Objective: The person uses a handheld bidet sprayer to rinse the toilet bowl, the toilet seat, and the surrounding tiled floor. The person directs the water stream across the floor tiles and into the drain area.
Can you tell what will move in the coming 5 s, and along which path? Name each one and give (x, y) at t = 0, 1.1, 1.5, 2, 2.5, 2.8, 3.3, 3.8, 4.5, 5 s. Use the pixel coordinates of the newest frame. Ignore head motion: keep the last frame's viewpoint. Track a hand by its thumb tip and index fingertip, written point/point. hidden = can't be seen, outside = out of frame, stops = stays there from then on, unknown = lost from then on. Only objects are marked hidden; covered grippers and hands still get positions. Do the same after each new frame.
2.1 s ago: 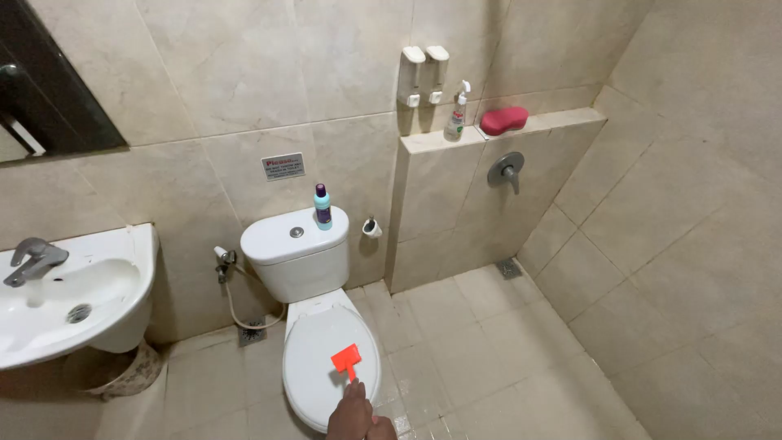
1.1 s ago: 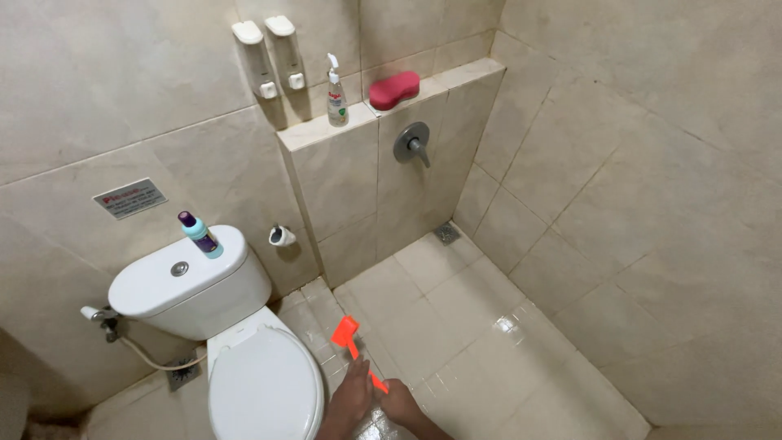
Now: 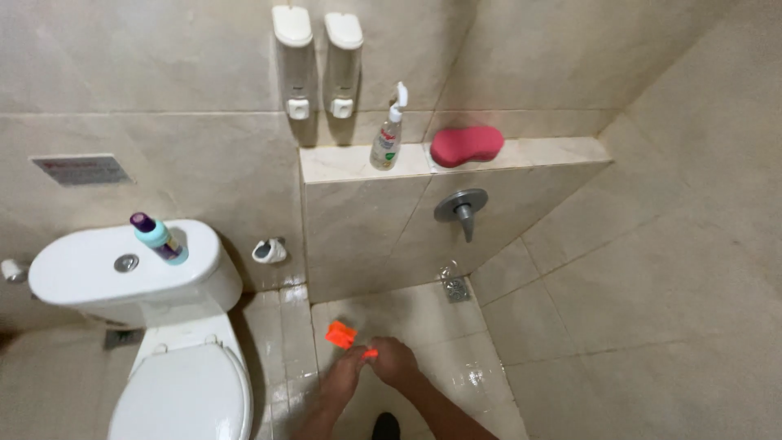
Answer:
orange toilet brush: (352, 343) (360, 299) (357, 286) (353, 290) (340, 295) stops
left hand: (369, 358)/(370, 352) (359, 302)/(361, 300) (353, 290)/(355, 285) (351, 288)/(348, 282) (361, 326)/(355, 313) (361, 321)/(352, 305) (368, 325)/(361, 310) (361, 332)/(354, 314) (284, 409)/(276, 385) (231, 431)/(224, 406)
right hand: (364, 356)/(373, 352) (361, 297)/(359, 296) (357, 284)/(355, 282) (353, 286)/(354, 279) (365, 324)/(359, 311) (360, 317)/(352, 304) (369, 326)/(360, 311) (366, 331)/(360, 313) (285, 411)/(280, 385) (227, 433)/(229, 406)

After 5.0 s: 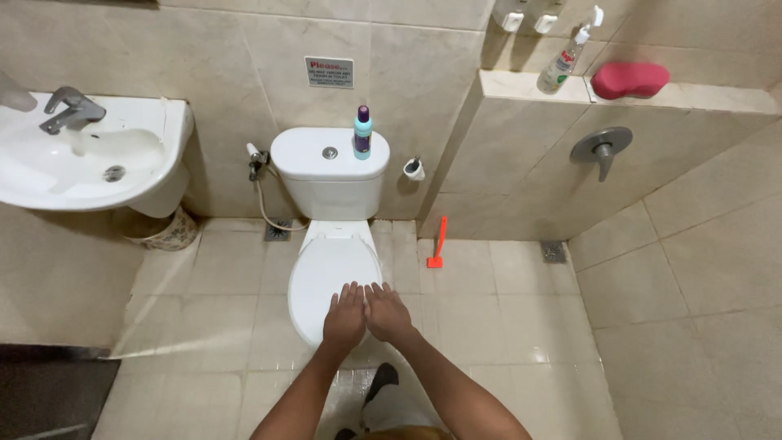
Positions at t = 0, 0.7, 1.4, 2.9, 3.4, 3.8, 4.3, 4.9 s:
white bidet sprayer with hose: (253, 153) (253, 153) (253, 153) hidden hidden (250, 143) (252, 184) (278, 262)
left hand: (365, 308)/(360, 288) (347, 277)/(354, 259) (318, 269)/(328, 254) (270, 189)/(274, 174) (272, 189)/(276, 178) (258, 172)/(266, 160) (259, 214)/(274, 204) (284, 281)/(288, 271)
right hand: (366, 305)/(367, 288) (349, 276)/(356, 261) (317, 270)/(330, 259) (275, 190)/(278, 174) (273, 192)/(280, 187) (259, 172)/(269, 163) (260, 212)/(271, 197) (271, 283)/(308, 276)

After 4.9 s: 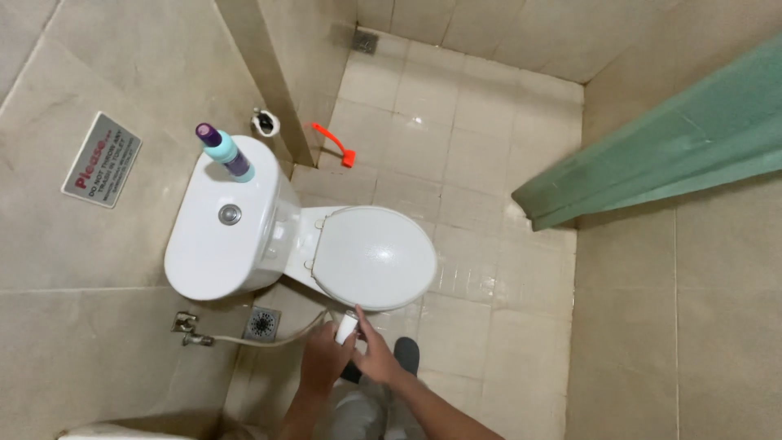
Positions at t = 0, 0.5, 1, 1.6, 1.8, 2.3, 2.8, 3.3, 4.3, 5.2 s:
white bidet sprayer with hose: (347, 328) (374, 326) (392, 341) (369, 328) (340, 325) (331, 333) (392, 340) (389, 336) (351, 334) (393, 350)
left hand: (354, 331)/(339, 327) (382, 328)/(364, 328) (396, 342)/(382, 330) (371, 324)/(363, 303) (344, 319)/(336, 299) (337, 326)/(324, 308) (392, 332)/(386, 313) (389, 335)/(384, 314) (353, 335)/(344, 315) (394, 353)/(392, 332)
right hand: (352, 346)/(354, 302) (361, 343)/(362, 323) (384, 357)/(384, 336) (363, 343)/(366, 318) (336, 339)/(335, 322) (326, 349)/(325, 332) (382, 354)/(388, 332) (378, 354)/(385, 326) (346, 357)/(347, 335) (385, 371)/(386, 350)

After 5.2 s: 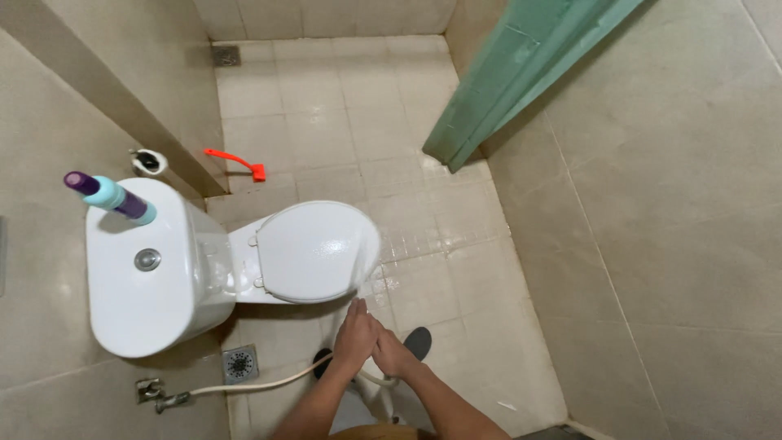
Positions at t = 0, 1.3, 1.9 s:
right hand: (369, 335)/(363, 317) (364, 337)/(357, 321) (385, 337)/(378, 322)

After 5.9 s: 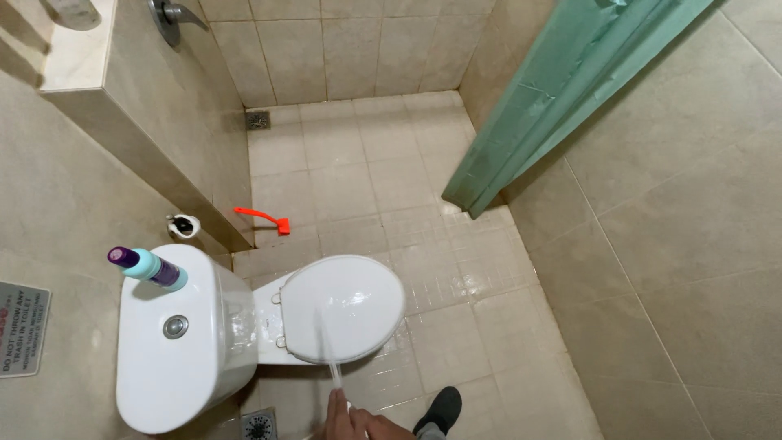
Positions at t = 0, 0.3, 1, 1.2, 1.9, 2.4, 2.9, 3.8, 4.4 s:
white bidet sprayer with hose: (347, 407) hidden hidden hidden hidden (380, 326) hidden hidden hidden
left hand: (353, 405)/(340, 389) (388, 399)/(376, 380) (375, 387)/(363, 367) (383, 380)/(371, 360) (392, 347)/(378, 331) (382, 326)/(371, 311) (459, 324)/(453, 302) (386, 296)/(375, 281) (382, 294)/(369, 281)

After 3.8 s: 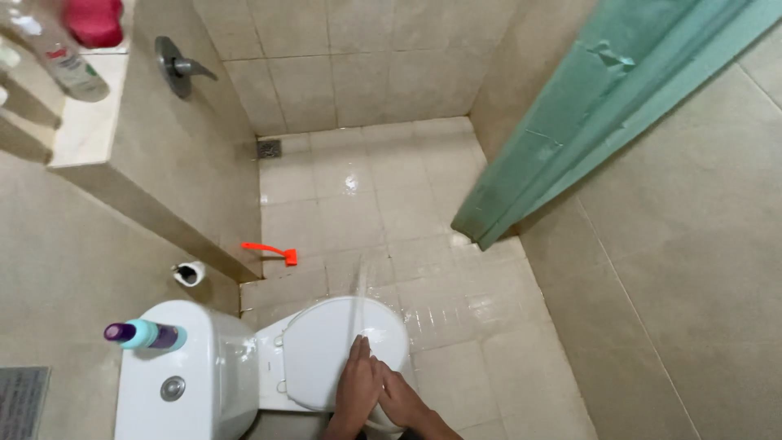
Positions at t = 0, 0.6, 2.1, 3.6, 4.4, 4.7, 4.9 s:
left hand: (373, 358)/(363, 340) (369, 356)/(357, 339) (330, 343)/(313, 340) (374, 316)/(354, 321) (409, 275)/(394, 283) (404, 277)/(393, 281) (402, 279)/(388, 282)
right hand: (374, 379)/(367, 362) (367, 376)/(362, 353) (339, 360)/(323, 353) (392, 324)/(371, 321) (429, 292)/(418, 291) (415, 287)/(405, 292) (417, 278)/(401, 282)

